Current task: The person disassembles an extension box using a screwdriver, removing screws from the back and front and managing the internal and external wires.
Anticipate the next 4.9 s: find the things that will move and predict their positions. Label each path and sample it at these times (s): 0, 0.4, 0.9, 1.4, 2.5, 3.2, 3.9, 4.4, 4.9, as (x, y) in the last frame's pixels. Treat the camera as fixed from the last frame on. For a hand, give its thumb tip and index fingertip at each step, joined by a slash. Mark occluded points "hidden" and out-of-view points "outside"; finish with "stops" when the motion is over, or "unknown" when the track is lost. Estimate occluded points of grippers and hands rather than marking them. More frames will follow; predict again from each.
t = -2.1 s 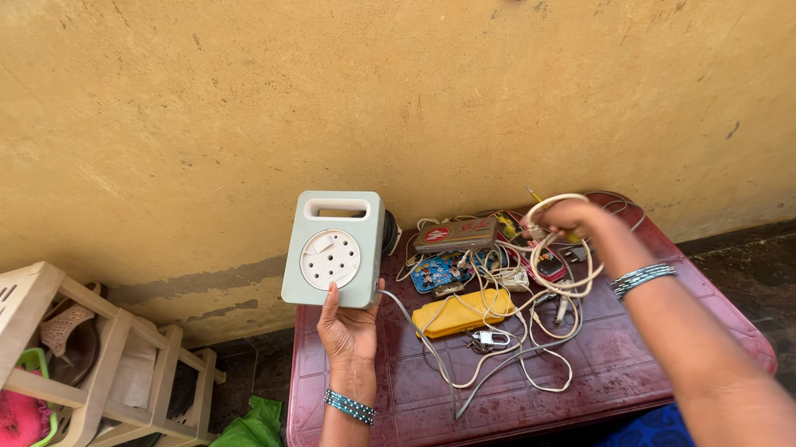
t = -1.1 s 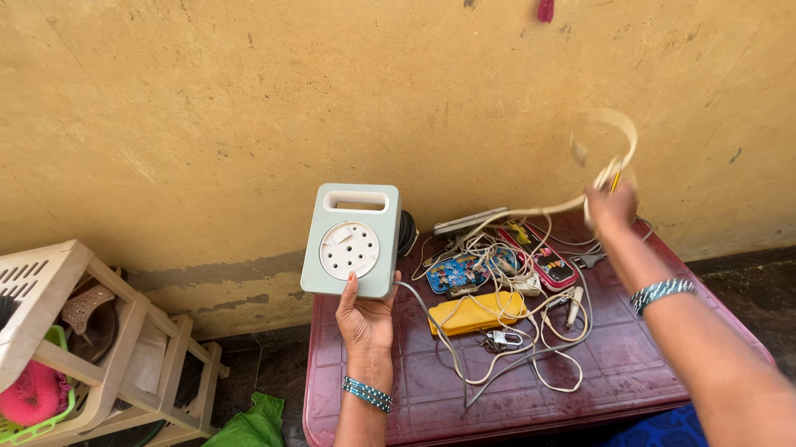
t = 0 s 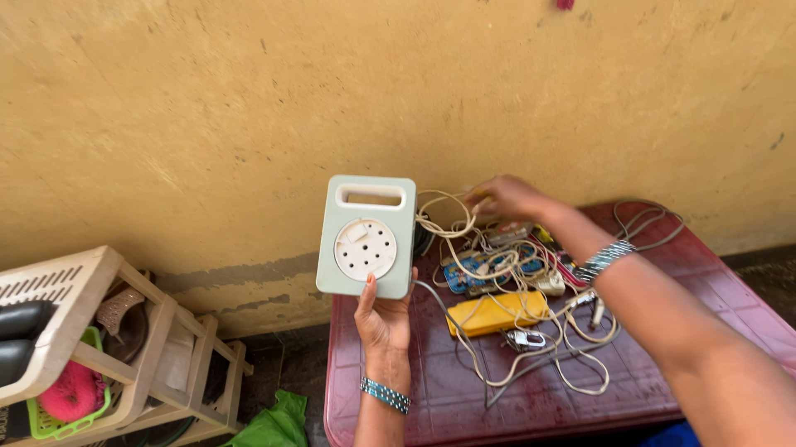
pale green extension box: (367, 236) (365, 237) (294, 250) (398, 240) (411, 242) (403, 244) (395, 245) (400, 246) (438, 250)
yellow screwdriver: (483, 194) hidden hidden hidden (585, 244) (660, 137) (583, 201) (527, 246) (494, 286)
thick cream cable: (448, 217) (469, 230) stops
grey power cord with plug: (529, 364) (529, 364) (643, 290) (690, 158) (634, 249) (696, 207) (697, 284) stops
left hand: (373, 277)/(369, 255) (369, 281)/(367, 256) (312, 292)/(312, 265) (395, 286)/(387, 261) (415, 282)/(402, 263) (408, 286)/(396, 266) (396, 287)/(385, 265) (401, 287)/(394, 268) (436, 307)/(430, 277)
right hand: (481, 215)/(470, 205) (523, 341)/(510, 330) (576, 341)/(554, 335) outside (589, 247)/(592, 243) (666, 145)/(670, 146) (514, 286)/(515, 280) (517, 271)/(521, 272) (464, 291)/(461, 290)

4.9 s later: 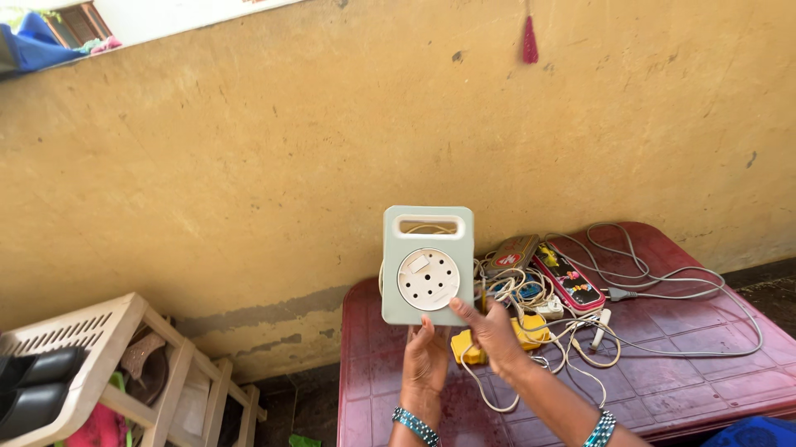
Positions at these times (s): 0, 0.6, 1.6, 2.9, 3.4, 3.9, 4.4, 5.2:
pale green extension box: (428, 266) (429, 279) (453, 286) (457, 281) (437, 277) (444, 278) (462, 283) (460, 277)
yellow screwdriver: (483, 296) (518, 292) (505, 286) (492, 282) (536, 306) (507, 315) (477, 325) (474, 315)
left hand: (429, 318)/(424, 292) (442, 313)/(430, 292) (460, 319)/(443, 300) (466, 320)/(445, 298) (430, 305)/(428, 295) (433, 313)/(433, 293) (449, 323)/(445, 299) (461, 312)/(445, 292)
right hand: (454, 302)/(454, 302) (506, 313)/(501, 281) (524, 301)/(507, 277) (520, 315)/(497, 286) (539, 320)/(536, 294) (525, 334)/(517, 305) (502, 356)/(486, 325) (496, 342)/(479, 309)

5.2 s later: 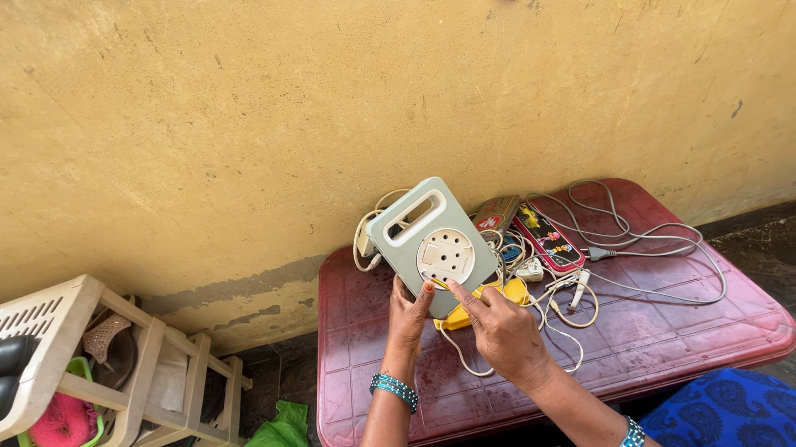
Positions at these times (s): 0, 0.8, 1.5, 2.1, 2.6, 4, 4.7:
pale green extension box: (432, 247) (411, 247) (420, 250) (424, 270) (495, 230) (415, 236) (474, 227)
yellow screwdriver: (445, 286) (478, 268) (478, 257) (528, 261) (532, 261) (568, 234) (563, 239)
left hand: (433, 283)/(418, 263) (412, 281)/(401, 264) (429, 283)/(410, 266) (404, 298)/(403, 280) (476, 250)/(463, 237) (384, 276)/(395, 237) (463, 259)/(441, 235)
right hand: (469, 311)/(450, 279) (484, 285)/(479, 258) (495, 275)/(483, 247) (534, 275)/(522, 251) (540, 277)/(528, 254) (546, 243)/(536, 246) (536, 267)/(526, 230)

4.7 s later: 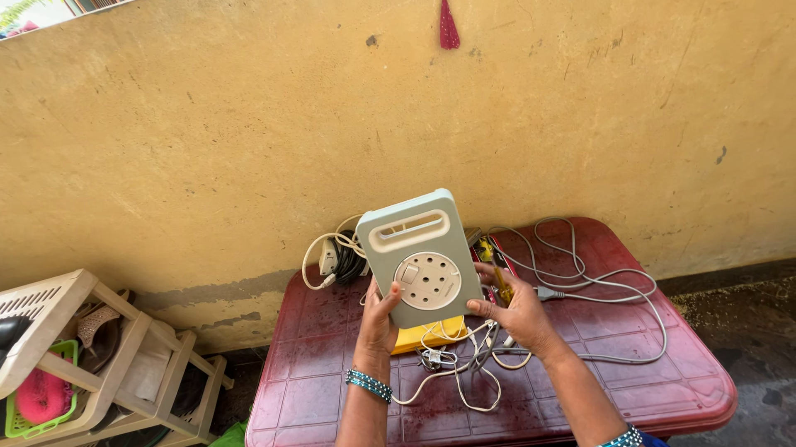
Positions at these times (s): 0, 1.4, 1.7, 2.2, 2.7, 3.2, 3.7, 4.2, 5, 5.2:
pale green extension box: (419, 258) (389, 265) (391, 286) (406, 271) (400, 265) (426, 267) (426, 265) (406, 283) (441, 293) (437, 285)
yellow screwdriver: (501, 282) (508, 292) (509, 288) (448, 324) (449, 324) (448, 322) (423, 335) (465, 292) (460, 294) (460, 286)
left hand: (398, 288)/(396, 261) (365, 266)/(342, 246) (367, 285)/(352, 270) (369, 271)/(366, 268) (366, 265)/(362, 261) (417, 276)/(402, 268) (417, 279)/(387, 266) (365, 274)/(363, 271) (422, 283)/(409, 270) (443, 288)/(414, 278)
right hand: (468, 305)/(471, 267) (496, 309)/(508, 277) (510, 300)/(506, 271) (456, 337)/(446, 317) (455, 336)/(445, 317) (445, 330)/(447, 312) (421, 336)/(420, 336) (470, 298)/(468, 281) (463, 307)/(463, 284) (469, 306)/(465, 282)

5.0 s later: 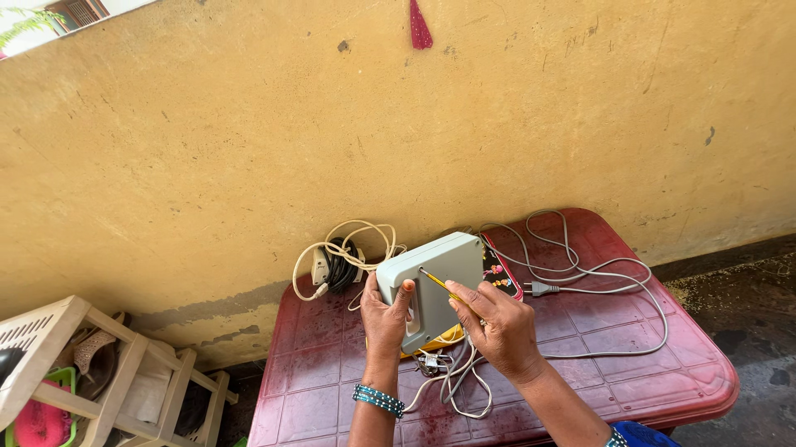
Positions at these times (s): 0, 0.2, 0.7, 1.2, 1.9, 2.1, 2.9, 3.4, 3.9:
pale green extension box: (432, 289) (426, 282) (437, 271) (405, 273) (441, 260) (455, 272) (423, 288) (422, 285) (432, 284)
yellow screwdriver: (448, 289) (448, 281) (461, 284) (450, 280) (515, 257) (528, 253) (506, 259) (486, 271) (489, 272)
left hand: (411, 281)/(398, 269) (432, 285)/(404, 277) (449, 292)/(413, 278) (390, 263)/(372, 258) (378, 282)/(392, 264) (398, 283)/(389, 247) (423, 288)/(394, 267) (421, 284)/(389, 263) (432, 294)/(400, 264)
right hand: (452, 302)/(450, 279) (459, 301)/(453, 277) (467, 300)/(467, 282) (465, 297)/(463, 279) (486, 268)/(485, 256) (494, 271)/(492, 247) (508, 270)/(503, 252) (482, 274)/(485, 264) (482, 273)/(485, 261)

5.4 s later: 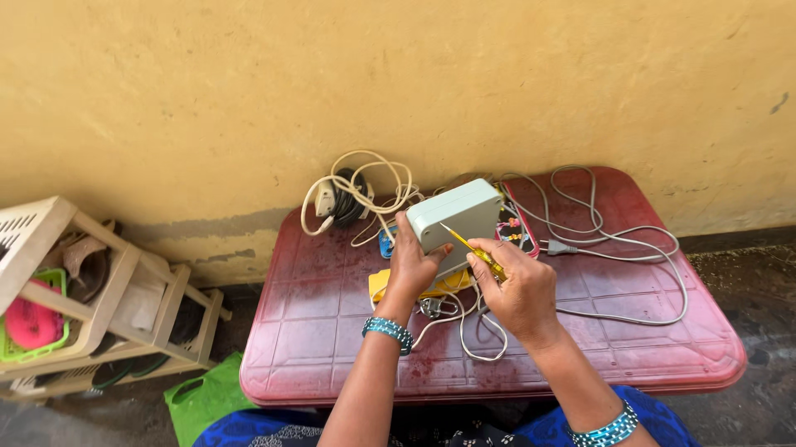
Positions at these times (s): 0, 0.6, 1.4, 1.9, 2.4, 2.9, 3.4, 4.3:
pale green extension box: (455, 226) (457, 223) (463, 230) (457, 231) (452, 224) (459, 220) (407, 216) (415, 221)
yellow screwdriver: (474, 251) (458, 254) (466, 268) (478, 252) (538, 233) (553, 225) (523, 236) (473, 227)
left hand: (449, 246)/(416, 219) (448, 245)/(417, 217) (454, 254)/(426, 223) (453, 245)/(427, 215) (459, 267)/(485, 257) (445, 252)/(418, 218) (395, 239)/(372, 213) (406, 243)/(383, 214)
right hand: (471, 257)/(474, 242) (460, 264)/(459, 248) (461, 268)/(464, 257) (486, 262)/(486, 250) (539, 225)/(513, 227) (525, 231)/(525, 214) (527, 252)/(533, 217) (493, 249)/(483, 220)

